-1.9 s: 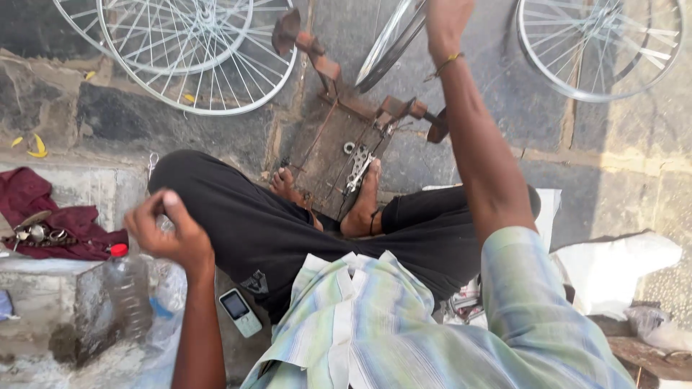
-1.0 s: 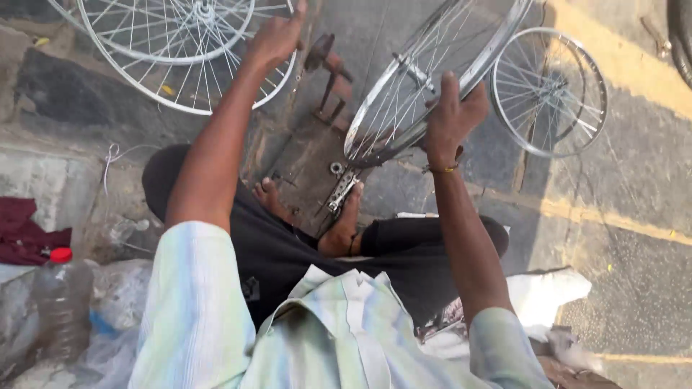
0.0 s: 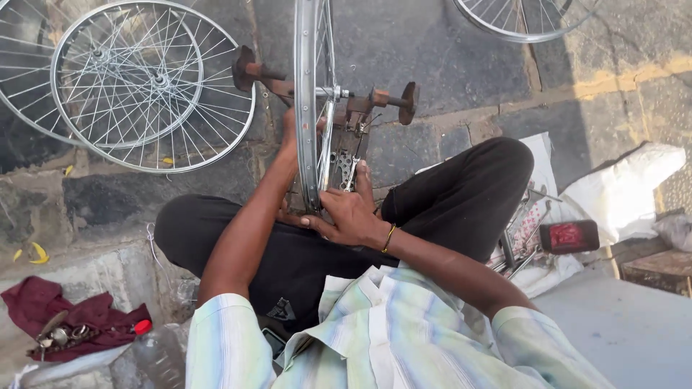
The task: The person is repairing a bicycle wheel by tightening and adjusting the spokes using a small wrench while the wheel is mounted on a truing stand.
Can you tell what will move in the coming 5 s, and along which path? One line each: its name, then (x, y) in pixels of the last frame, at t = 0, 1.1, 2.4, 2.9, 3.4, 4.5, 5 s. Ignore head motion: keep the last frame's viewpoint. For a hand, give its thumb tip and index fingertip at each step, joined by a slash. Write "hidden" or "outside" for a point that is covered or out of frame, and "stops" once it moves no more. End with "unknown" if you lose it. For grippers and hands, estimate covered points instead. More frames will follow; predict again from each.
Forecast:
silver spoked bicycle wheel: (316, 93) (316, 66) (310, 83) (318, 77) (319, 76) (318, 80) (317, 82)
rusty truing stand: (337, 124) (343, 117) (347, 127) (352, 124) stops
left hand: (324, 118)/(319, 114) (315, 115)/(319, 93) (313, 121)/(315, 95) (315, 119)/(314, 90) (320, 113)/(319, 90) (316, 115)/(325, 116) (309, 116)/(325, 118)
right hand: (307, 218)/(316, 192) (423, 128)/(409, 107) (422, 118)/(404, 99) (424, 110)/(409, 100) (422, 92)/(412, 82) (409, 128)/(397, 119) (403, 124)/(393, 121)

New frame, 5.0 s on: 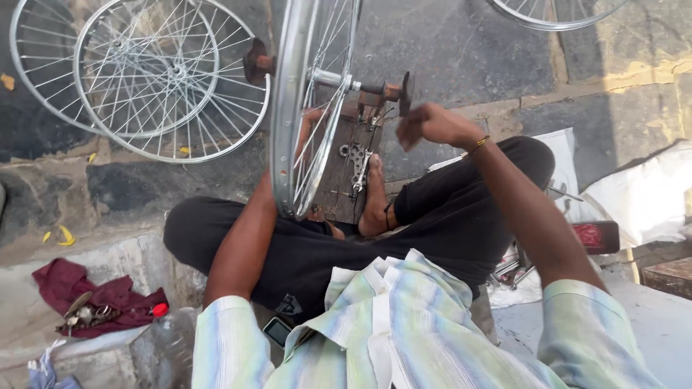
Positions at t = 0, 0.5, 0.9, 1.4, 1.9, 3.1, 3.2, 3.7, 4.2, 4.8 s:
silver spoked bicycle wheel: (319, 79) (305, 93) (305, 93) (305, 93) (305, 93) (305, 93) (305, 93) (305, 93) (305, 93) (287, 97)
rusty truing stand: (355, 117) (335, 133) (338, 142) (339, 132) (336, 139) (325, 135) (325, 135) (324, 136) (328, 124) (330, 126)
left hand: (315, 113)/(331, 114) (242, 107)/(247, 96) (227, 63)/(248, 68) (239, 54)/(252, 54) (262, 49)/(261, 62) (278, 50)/(275, 52) (274, 45)/(271, 56) (276, 46)/(271, 52) (282, 40)/(277, 49) (249, 49)/(257, 51)
right hand: (410, 121)/(400, 117) (406, 144)/(405, 135) (382, 97)/(381, 96) (395, 87)/(393, 111) (395, 99)/(397, 109) (385, 105)/(391, 98) (399, 87)/(400, 95) (390, 89)/(393, 91) (386, 98)/(394, 87) (274, 236)/(280, 222)

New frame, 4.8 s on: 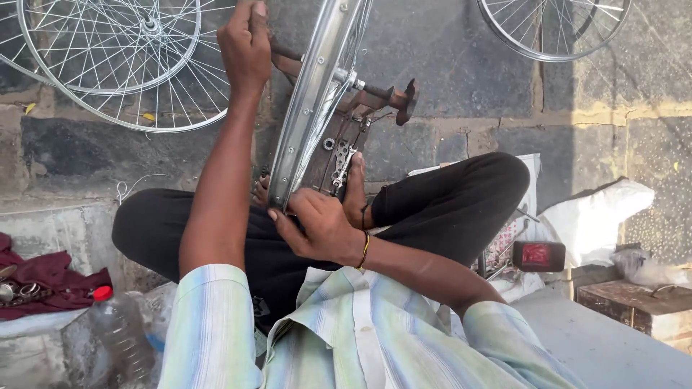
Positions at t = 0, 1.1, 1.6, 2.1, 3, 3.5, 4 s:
silver spoked bicycle wheel: (322, 70) (335, 73) (342, 69) (341, 67) (335, 74) (334, 75) (341, 71)
left hand: (262, 5)/(268, 10) (303, 57)/(309, 32) (300, 57)/(315, 50) (304, 62)/(314, 54) (297, 71)/(304, 65) (300, 64)/(307, 50) (289, 71)/(291, 61)
right hand: (273, 219)/(281, 205) (368, 88)/(368, 71) (370, 85)/(373, 77) (365, 84)/(368, 72) (362, 97)/(364, 73) (332, 186)/(333, 172) (366, 163)/(371, 159)

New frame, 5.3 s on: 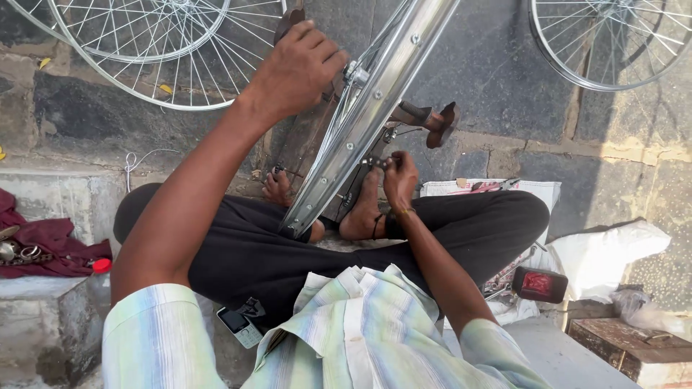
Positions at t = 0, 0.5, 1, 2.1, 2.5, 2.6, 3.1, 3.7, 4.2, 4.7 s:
silver spoked bicycle wheel: (373, 86) (366, 86) (421, 77) (428, 67) (425, 63) (425, 62) (423, 67) (422, 64) (409, 92) (368, 65)
flat multi-hole spanner: (375, 163) (364, 319) hidden (308, 95) (324, 92) (322, 92) (322, 92) (332, 85) (233, 100) hidden
left hand: (321, 69)/(339, 52) (368, 305)/(369, 263) (272, 48)/(301, 58) (352, 107)/(351, 107) (353, 102)/(352, 93) (358, 104)/(357, 86) (363, 90)/(363, 86) (348, 96)/(351, 81) (243, 112)/(242, 114) (244, 145)/(239, 144)
right hand: (389, 159)/(392, 156) (404, 255)/(406, 235) (414, 106)/(426, 97) (427, 104)/(430, 93) (426, 101)/(431, 91) (426, 100)/(432, 93) (424, 100)/(429, 95) (427, 90)/(434, 83) (380, 153)/(393, 126) (365, 152)/(367, 140)

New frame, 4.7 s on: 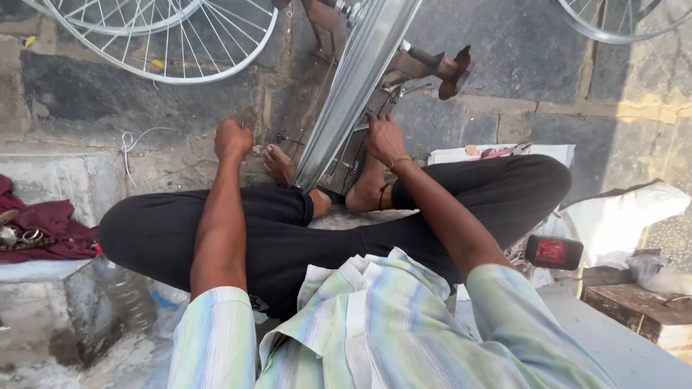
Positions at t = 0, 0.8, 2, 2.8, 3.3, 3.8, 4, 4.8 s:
silver spoked bicycle wheel: (370, 38) (370, 38) (370, 38) (394, 39) (422, 36) (421, 51) (409, 42) (425, 56)
round metal spoke key: hidden hidden (310, 188) (342, 121) (356, 95) (353, 109) (341, 96) hidden
left hand: (243, 131)/(238, 129) (259, 106)/(261, 105) (303, 120)/(299, 108) (330, 182)/(310, 139) (348, 154)/(324, 102) (365, 155)/(353, 110) (369, 151)/(355, 114) (376, 159)/(363, 118)
right hand: (370, 133)/(371, 120) (364, 122)/(372, 130) (308, 187)/(322, 185) (344, 161)/(358, 123) (370, 130)/(385, 82) (374, 135)/(393, 118) (361, 122)/(370, 77) (358, 140)/(383, 124)

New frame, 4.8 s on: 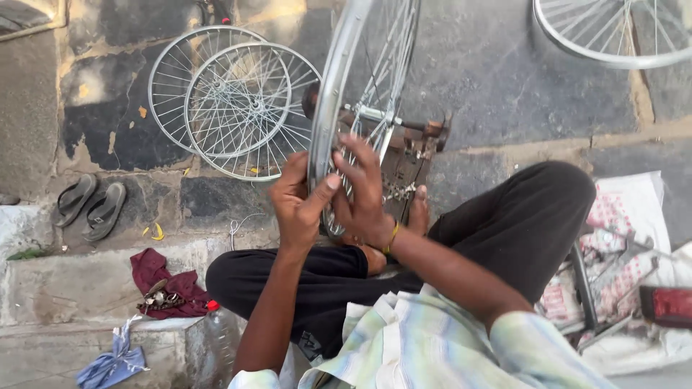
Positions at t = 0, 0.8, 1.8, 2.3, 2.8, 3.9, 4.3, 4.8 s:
silver spoked bicycle wheel: (359, 112) (352, 106) (359, 108) (366, 108) (359, 98) (365, 126) (363, 117) (363, 117)
round metal spoke key: hidden hidden hidden hidden (340, 130) (376, 115) (412, 186) (363, 232)
left hand: (330, 176)/(322, 155) (331, 167)/(315, 144) (337, 171)/(332, 145) (341, 169)/(334, 145) (333, 155)/(319, 135) (353, 151)/(331, 116) (301, 182)/(307, 184) (354, 188)/(349, 188)
right hand: (331, 172)/(334, 156) (341, 156)/(325, 123) (344, 153)/(343, 134) (343, 164)/(345, 144) (335, 154)/(331, 139) (375, 133)/(374, 124) (416, 185)/(412, 185) (365, 233)/(371, 232)

